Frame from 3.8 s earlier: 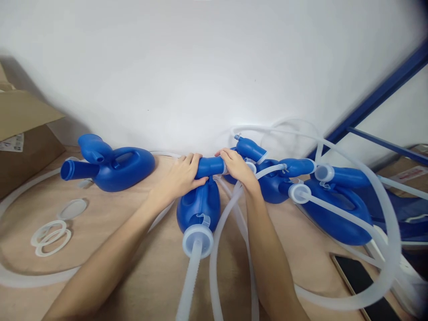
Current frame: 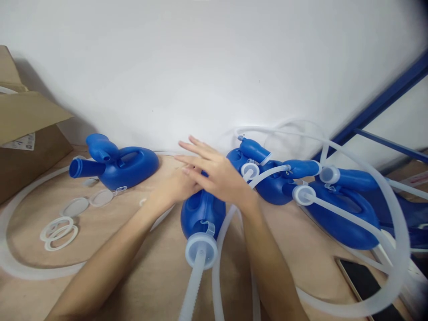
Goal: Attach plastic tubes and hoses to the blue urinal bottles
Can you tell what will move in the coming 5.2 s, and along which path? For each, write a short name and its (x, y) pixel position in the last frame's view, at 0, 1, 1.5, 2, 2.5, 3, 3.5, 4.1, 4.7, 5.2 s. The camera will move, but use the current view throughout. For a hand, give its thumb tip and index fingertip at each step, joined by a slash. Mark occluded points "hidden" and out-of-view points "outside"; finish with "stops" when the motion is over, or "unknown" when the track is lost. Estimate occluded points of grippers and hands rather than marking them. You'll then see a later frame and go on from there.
blue urinal bottle: (203, 214) (209, 207) (206, 205) (205, 215) (205, 218) (195, 211) (187, 204) (188, 203) (186, 204) (193, 211)
blue funnel receiver: (204, 171) (213, 170) (205, 170) (206, 171) (204, 171) (194, 173) (195, 171) (196, 170) (197, 170) (201, 165)
translucent hose with cap: (196, 276) (190, 276) (198, 278) (222, 284) (212, 296) (202, 299) (204, 305) (214, 306) (205, 317) outside
left hand: (206, 180)/(210, 162) (195, 215)/(202, 227) (195, 222)/(205, 227) (209, 228)/(207, 227) (219, 225)/(225, 205) (210, 245)/(199, 232) (213, 239)/(198, 240) (212, 237)/(202, 243) (213, 232)/(214, 220) (212, 265)/(212, 272)
right hand: (185, 169)/(169, 159) (216, 183)/(213, 163) (207, 179)/(206, 153) (207, 180)/(206, 158) (206, 184)/(203, 159) (186, 214)/(191, 190) (183, 205)/(184, 186) (186, 201)/(185, 188) (188, 200)/(187, 186) (191, 194)/(191, 181)

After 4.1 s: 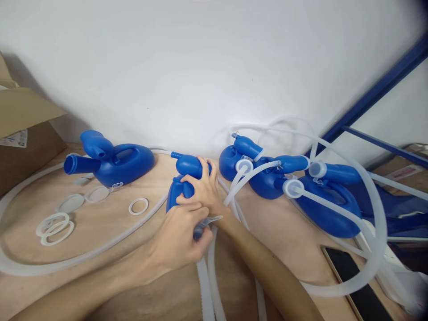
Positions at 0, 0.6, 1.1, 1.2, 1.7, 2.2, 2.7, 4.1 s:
blue urinal bottle: (182, 196) (181, 197) (188, 203) (187, 202) (189, 196) (189, 199) (190, 200) (173, 177)
blue funnel receiver: (191, 166) (191, 166) (196, 161) (196, 161) (199, 159) (198, 159) (197, 159) (182, 136)
translucent hose with cap: (204, 284) (196, 294) (213, 307) (194, 300) (116, 271) stops
white plastic ring: hidden hidden (195, 225) (195, 225) (199, 216) (204, 234) hidden hidden
left hand: (204, 227)/(195, 232) (205, 222)/(207, 211) (204, 251)/(204, 257) (185, 254)/(185, 253) (201, 232)/(198, 233) (208, 237)/(203, 251) (159, 191)/(157, 181) (153, 186)/(167, 178)
right hand: (181, 196)/(180, 183) (183, 194)/(182, 182) (186, 188)/(186, 177) (187, 188)/(186, 176) (188, 182)/(190, 171) (188, 183)/(190, 172) (189, 180)/(188, 168) (212, 168)/(211, 145)

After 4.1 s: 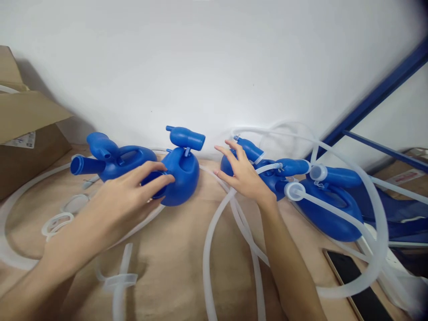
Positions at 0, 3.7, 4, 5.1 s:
blue urinal bottle: (177, 178) (155, 173) stops
blue funnel receiver: (186, 138) (169, 144) stops
blue urinal bottle: (229, 167) (232, 172) (230, 177) (235, 196)
blue funnel receiver: (250, 149) (243, 153) (239, 157) (232, 172)
translucent hose with cap: (120, 287) hidden (59, 199) (59, 199)
translucent hose with cap: (235, 210) (235, 210) (206, 190) (181, 184)
translucent round lid: (259, 158) hidden hidden (234, 189)
right hand: (215, 170)/(215, 148) (245, 163)/(251, 156) (236, 169)/(243, 149) (243, 159)/(237, 164)

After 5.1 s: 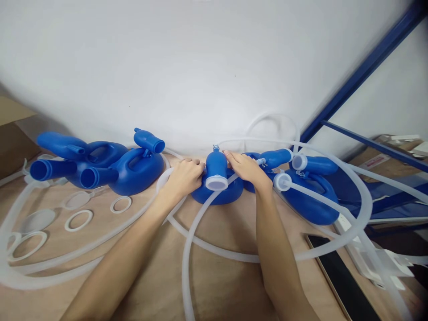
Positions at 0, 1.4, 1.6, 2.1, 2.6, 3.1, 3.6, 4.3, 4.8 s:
blue urinal bottle: (218, 191) (218, 193) (218, 194) (216, 195) (218, 201) (219, 200) (218, 201) (219, 200) (218, 198)
translucent hose with cap: (163, 183) (162, 181) (161, 181) (161, 178) (160, 178) (160, 178) (162, 203) (166, 207) (148, 203)
left hand: (199, 171)/(199, 172) (197, 174)/(200, 171) (199, 175)/(198, 176) (196, 173)/(200, 175) (198, 175)/(200, 174) (199, 172)/(201, 171) (199, 172)/(188, 159) (191, 162)/(186, 166) (161, 151)/(167, 137)
right hand: (226, 153)/(221, 158) (227, 155)/(223, 163) (226, 156)/(222, 163) (222, 177)/(225, 178) (222, 183)/(229, 184) (223, 181)/(229, 182) (223, 182)/(231, 183) (224, 180)/(229, 181) (226, 180)/(230, 183)

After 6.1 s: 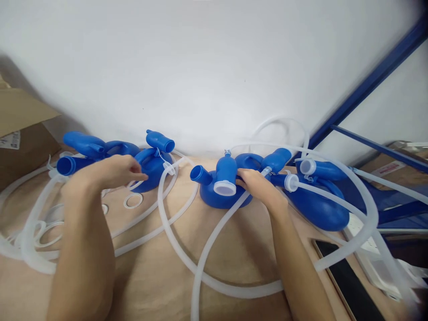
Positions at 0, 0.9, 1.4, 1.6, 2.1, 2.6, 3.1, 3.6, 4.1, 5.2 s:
blue urinal bottle: (223, 194) (225, 202) (229, 203) (229, 204) (232, 206) stops
blue funnel receiver: (226, 172) (223, 181) (221, 180) (222, 177) (220, 180) (220, 179) (219, 180) (220, 173) (216, 179) (214, 172)
translucent round lid: (225, 188) (221, 199) (214, 193) (214, 190) (213, 193) (213, 194) (213, 194) (209, 195) (197, 209) (187, 213)
white plastic ring: hidden hidden (216, 189) (215, 186) (215, 189) (215, 190) (214, 190) (213, 178) (207, 185) (204, 171)
right hand: (233, 178)/(233, 182) (228, 190)/(228, 157) (222, 191)/(227, 149) (221, 190)/(225, 151) (210, 199)/(212, 165) (209, 198)/(212, 164) (209, 197)/(210, 165) (211, 193)/(214, 164) (209, 197)/(211, 167) (206, 185)/(213, 165)

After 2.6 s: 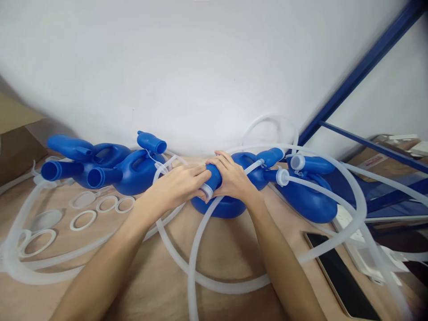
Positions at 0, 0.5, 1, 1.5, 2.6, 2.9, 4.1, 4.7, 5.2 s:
blue funnel receiver: (212, 177) (211, 179) (213, 172) (208, 178) (206, 172) (203, 180) (222, 162) (220, 159) (224, 158)
translucent hose with cap: (157, 178) (157, 178) (157, 178) (157, 178) (157, 178) (157, 178) (157, 178) (162, 188) (115, 184)
translucent round lid: (205, 193) (204, 193) (200, 194) (190, 209) (178, 214) (106, 216) (99, 226) stops
white plastic ring: (207, 189) (206, 190) (205, 177) (199, 184) (195, 171) (190, 182) (111, 187) (138, 225) (138, 225)
left hand: (206, 193)/(201, 184) (208, 192)/(200, 185) (197, 192)/(199, 192) (190, 220)/(196, 200) (205, 188)/(193, 193) (135, 193)/(134, 195) (122, 187)/(96, 195) (169, 189)/(159, 191) (117, 158)/(116, 149)
right hand: (202, 197)/(204, 164) (202, 196)/(202, 164) (204, 192)/(206, 163) (202, 196)/(203, 166) (198, 185)/(205, 165) (195, 195)/(199, 167) (213, 175)/(221, 145) (215, 168)/(226, 145) (218, 167)/(229, 139)

